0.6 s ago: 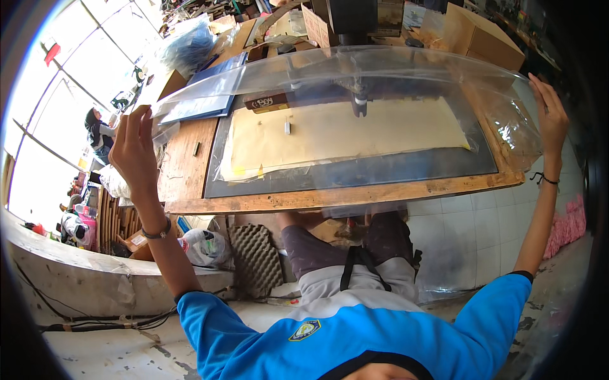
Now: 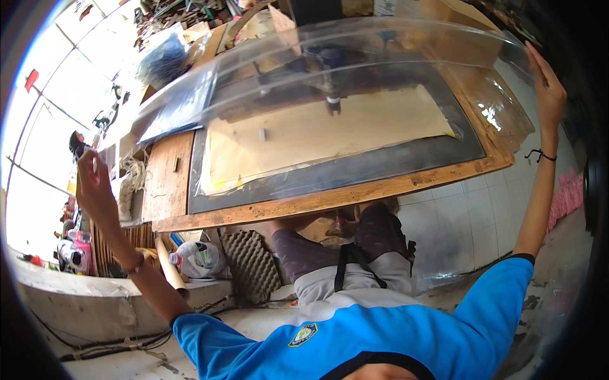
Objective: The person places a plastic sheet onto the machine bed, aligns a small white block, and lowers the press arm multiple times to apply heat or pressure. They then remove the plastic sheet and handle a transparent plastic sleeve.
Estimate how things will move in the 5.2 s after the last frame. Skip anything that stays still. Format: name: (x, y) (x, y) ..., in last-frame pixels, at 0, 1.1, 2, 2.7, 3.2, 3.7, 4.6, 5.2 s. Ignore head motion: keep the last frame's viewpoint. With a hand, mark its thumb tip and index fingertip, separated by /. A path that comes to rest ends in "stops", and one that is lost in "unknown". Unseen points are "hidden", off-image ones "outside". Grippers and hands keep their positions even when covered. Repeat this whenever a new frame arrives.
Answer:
large transparent plastic sheet: (328, 95) (332, 119) (317, 178) (314, 191) (334, 203) (336, 165) (371, 166) (365, 167)
left hand: (106, 162)/(102, 150) (279, 79)/(292, 63) (293, 118)/(295, 114) (306, 121)/(317, 103) (316, 102)/(309, 103) (324, 107)/(323, 72) (350, 100)/(359, 74) (337, 89)/(331, 101)
right hand: (533, 60)/(529, 41) (446, 113)/(443, 90) (346, 200)/(363, 163) (371, 169)/(374, 161) (376, 189)/(357, 156) (388, 159)/(368, 107) (380, 147)/(393, 89) (432, 113)/(434, 108)

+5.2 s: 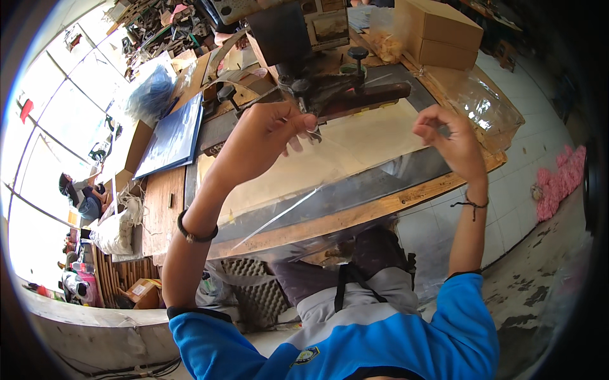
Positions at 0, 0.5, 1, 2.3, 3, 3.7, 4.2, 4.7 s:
large transparent plastic sheet: (347, 195) (349, 201) (355, 202) (407, 195) (387, 196) (381, 204) (380, 210) (384, 228)
left hand: (311, 119)/(307, 132) (319, 100)/(315, 93) (320, 137)/(322, 112) (367, 183)/(344, 157) (336, 148)/(318, 120) (316, 163)/(310, 137) (302, 168)/(301, 145) (319, 204)/(320, 191)
right hand: (412, 129)/(414, 123) (376, 170)/(379, 155) (396, 156)/(397, 142) (476, 143)/(465, 95) (460, 121)/(468, 108) (468, 129)/(471, 120) (471, 121)/(476, 117) (425, 141)/(423, 120)

